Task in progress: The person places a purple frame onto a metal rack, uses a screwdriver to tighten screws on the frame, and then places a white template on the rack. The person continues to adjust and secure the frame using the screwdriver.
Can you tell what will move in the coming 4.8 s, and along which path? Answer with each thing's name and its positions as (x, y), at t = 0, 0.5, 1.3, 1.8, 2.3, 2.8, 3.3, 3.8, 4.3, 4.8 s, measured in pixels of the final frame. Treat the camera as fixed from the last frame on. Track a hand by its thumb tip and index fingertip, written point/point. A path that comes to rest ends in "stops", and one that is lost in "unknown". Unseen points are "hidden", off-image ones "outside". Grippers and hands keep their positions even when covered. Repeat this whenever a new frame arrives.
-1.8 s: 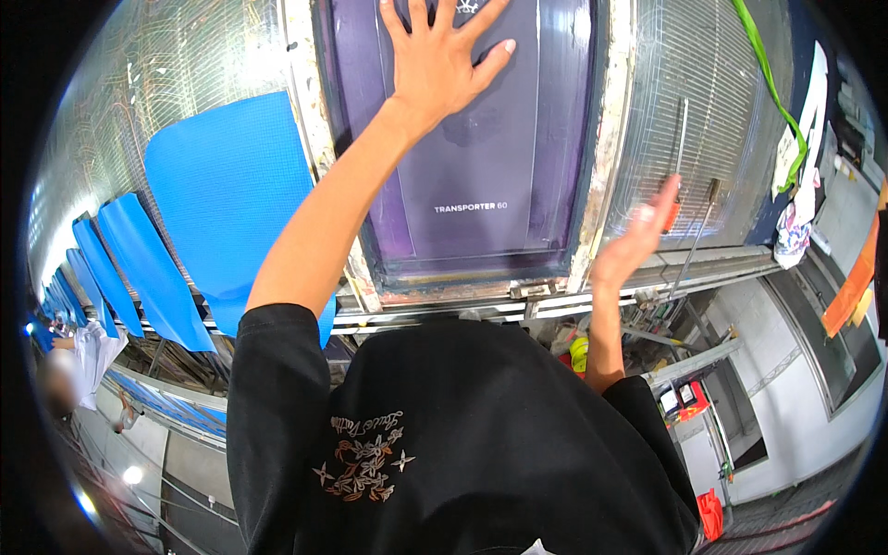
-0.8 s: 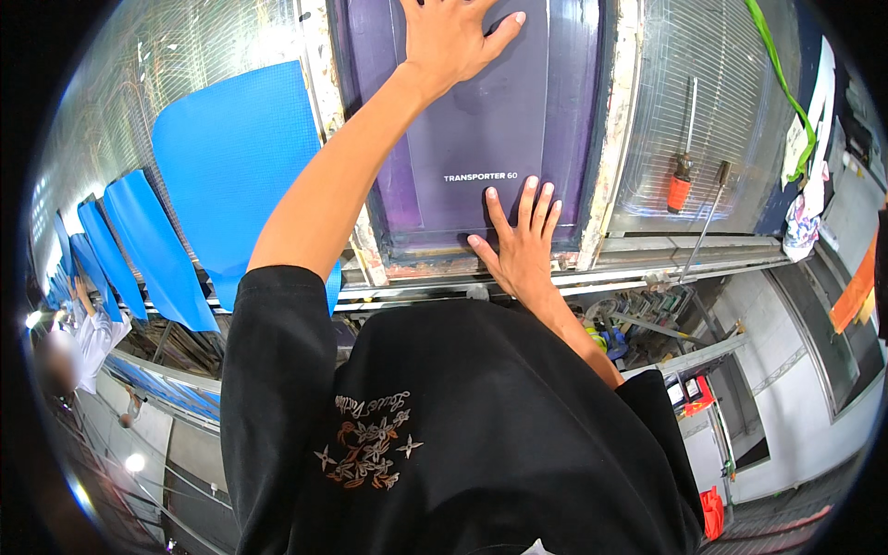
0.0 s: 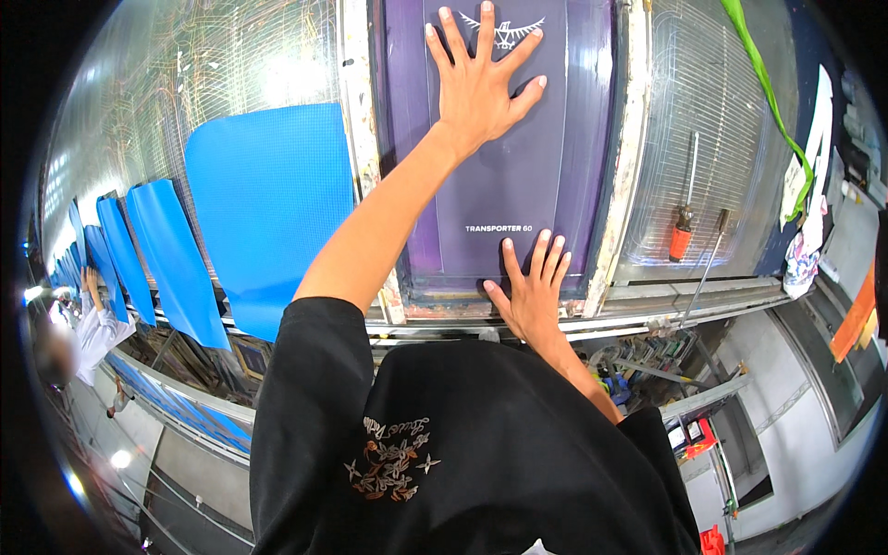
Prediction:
purple screen printing frame: (499, 122) (500, 120) (499, 113) (494, 122) (495, 127) (494, 122) (493, 122) (542, 138) (756, 214) (749, 223)
left hand: (542, 80)/(538, 29) (540, 81)/(541, 36) (516, 151)/(520, 103) (493, 234)/(451, 175) (494, 234)/(455, 175) (490, 229)/(453, 176) (397, 234)/(353, 206) (426, 302)/(378, 269) (712, 318)/(694, 255) (710, 321)/(702, 271)

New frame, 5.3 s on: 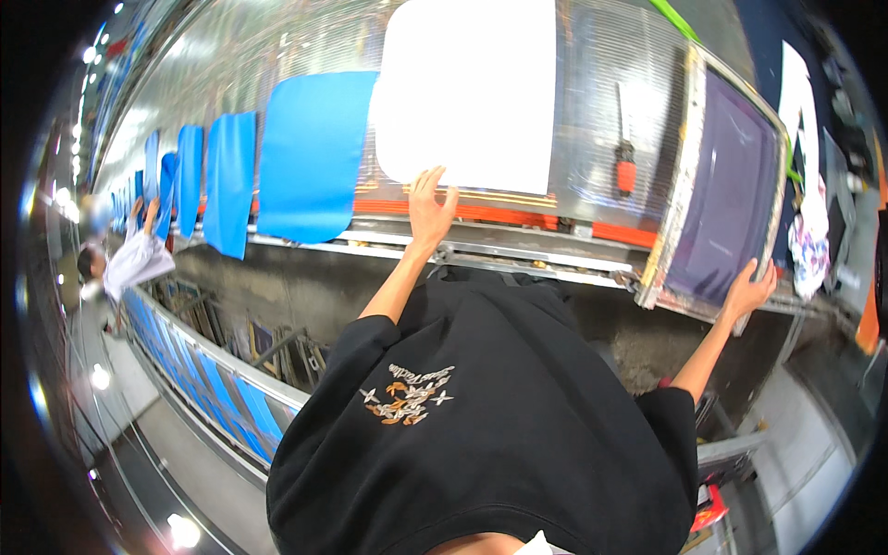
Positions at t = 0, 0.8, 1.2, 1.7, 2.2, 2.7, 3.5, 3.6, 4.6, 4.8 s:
purple screen printing frame: (723, 189) (746, 196) stops
white template sheet: (468, 86) (468, 86) (473, 87) (456, 84) (469, 88) (474, 86) (478, 88) stops
left hand: (459, 186)/(447, 167) (432, 199)/(422, 177) (396, 175)/(410, 175) (405, 159)/(410, 166) (405, 167)/(412, 169) (405, 166)/(412, 172) (414, 164)/(420, 172) stops
right hand: (758, 264)/(774, 264) (590, 188)/(600, 187) (577, 184)/(582, 184) (582, 164)/(584, 172) (576, 176)/(581, 179) (576, 183)/(582, 185) (581, 181)/(588, 183) (583, 179)/(590, 186) (580, 172)/(586, 182) (580, 172)/(587, 181)

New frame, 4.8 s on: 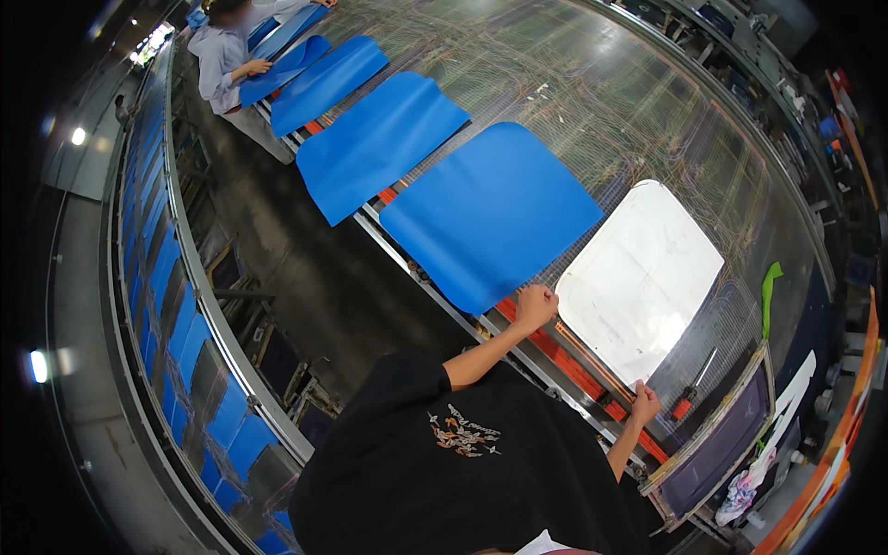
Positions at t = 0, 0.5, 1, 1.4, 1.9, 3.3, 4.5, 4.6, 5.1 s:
right hand: (641, 379)/(639, 387) (640, 379)/(638, 386) (641, 379)/(639, 386) (639, 380)/(638, 387) (638, 376)/(651, 382) (677, 239)/(685, 220) (587, 281)/(591, 258) (583, 289)/(588, 264) (620, 378)/(644, 377)

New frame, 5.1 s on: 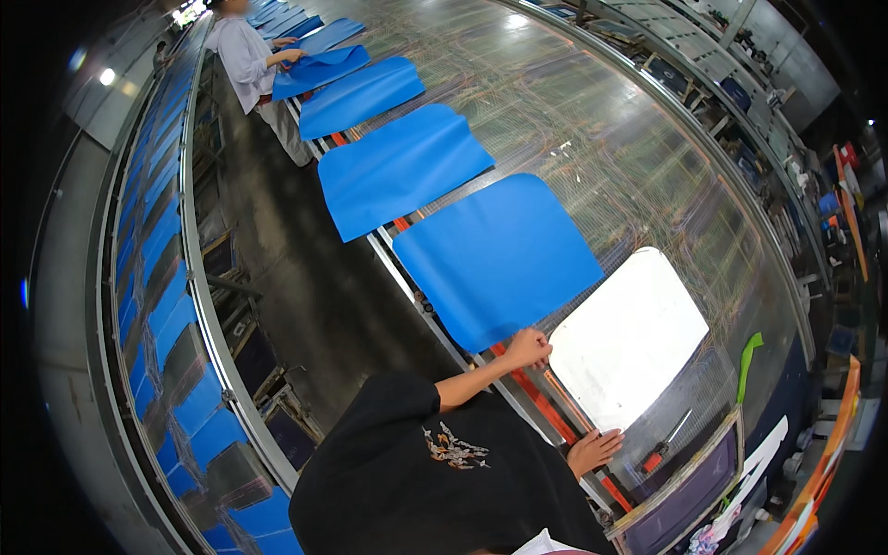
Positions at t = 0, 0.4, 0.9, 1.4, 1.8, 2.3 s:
left hand: (551, 346)/(545, 352) (551, 344)/(544, 351) (507, 377)/(506, 377) (376, 437)/(373, 445) (360, 427)/(356, 430) (291, 349)/(296, 355)
right hand: (597, 430)/(619, 430) (596, 430)/(619, 430) (595, 426)/(618, 427) (593, 421)/(617, 421) (566, 399)/(585, 396) (333, 281)/(338, 264)

